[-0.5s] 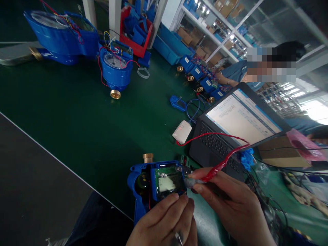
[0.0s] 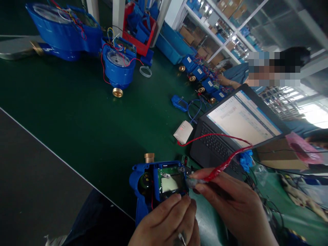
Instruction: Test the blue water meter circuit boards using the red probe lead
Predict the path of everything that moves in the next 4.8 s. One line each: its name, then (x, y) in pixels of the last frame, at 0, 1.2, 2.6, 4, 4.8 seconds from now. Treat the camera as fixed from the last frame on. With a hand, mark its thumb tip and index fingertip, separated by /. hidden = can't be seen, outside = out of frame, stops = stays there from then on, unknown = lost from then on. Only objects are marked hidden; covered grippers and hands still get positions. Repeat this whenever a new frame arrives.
left hand: (196, 232)/(196, 218) (202, 235)/(194, 220) (207, 238)/(195, 219) (200, 228)/(194, 221) (195, 227)/(194, 220)

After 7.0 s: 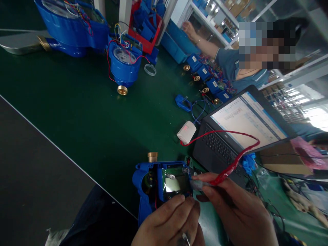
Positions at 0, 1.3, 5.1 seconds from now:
left hand: (203, 230)/(197, 221) (201, 230)/(197, 221) outside

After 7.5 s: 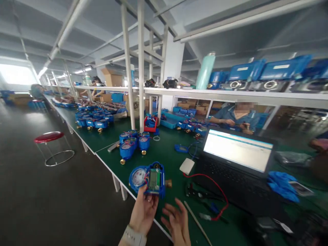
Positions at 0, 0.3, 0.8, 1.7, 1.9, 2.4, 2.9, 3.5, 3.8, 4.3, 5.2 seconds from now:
red probe lead: (224, 204) (224, 204) (224, 204) (224, 204) (224, 204) (224, 204) (224, 204) (224, 204) (224, 204) (224, 204) (209, 174)
blue water meter: (148, 180) (160, 183) (159, 176) (170, 196) (170, 196) (170, 197) (169, 197) (168, 197) (171, 196) stops
left hand: (147, 189)/(148, 188) (166, 185)/(167, 185) (154, 162)/(153, 162) (164, 193)/(160, 180) (166, 187)/(163, 175) (168, 189)/(169, 185) (166, 174)/(166, 179) (155, 176)/(156, 177) (149, 175)/(151, 174) (171, 182)/(169, 171) (170, 188)/(168, 174)

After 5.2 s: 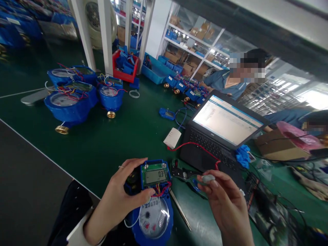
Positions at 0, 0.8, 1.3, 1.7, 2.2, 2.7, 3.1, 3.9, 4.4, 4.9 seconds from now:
red probe lead: (216, 168) (195, 158) (191, 157) (186, 154) (187, 154) (189, 160) (196, 162) (192, 163) (194, 166) (195, 165)
right hand: (213, 180)/(212, 173) (179, 177)/(173, 176) (175, 175)/(171, 176) (173, 173)/(170, 176) (174, 173)/(171, 176) (174, 174)/(175, 164) (177, 173)/(172, 172) (175, 172)/(171, 172) (175, 175)/(172, 174) (176, 175)/(172, 174)

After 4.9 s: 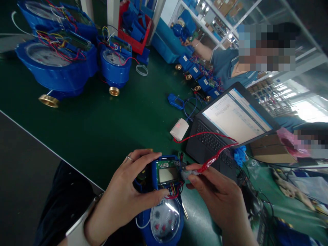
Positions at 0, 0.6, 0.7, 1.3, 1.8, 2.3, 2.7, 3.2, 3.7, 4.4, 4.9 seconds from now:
right hand: (191, 175)/(185, 172) (192, 176)/(186, 173) (193, 176)/(187, 173) (195, 176)/(187, 172) (190, 175)/(185, 172) (189, 176)/(183, 174) (189, 176)/(183, 173) (198, 175)/(191, 171) (195, 175)/(189, 172) (193, 172)/(186, 170) (193, 173)/(187, 171)

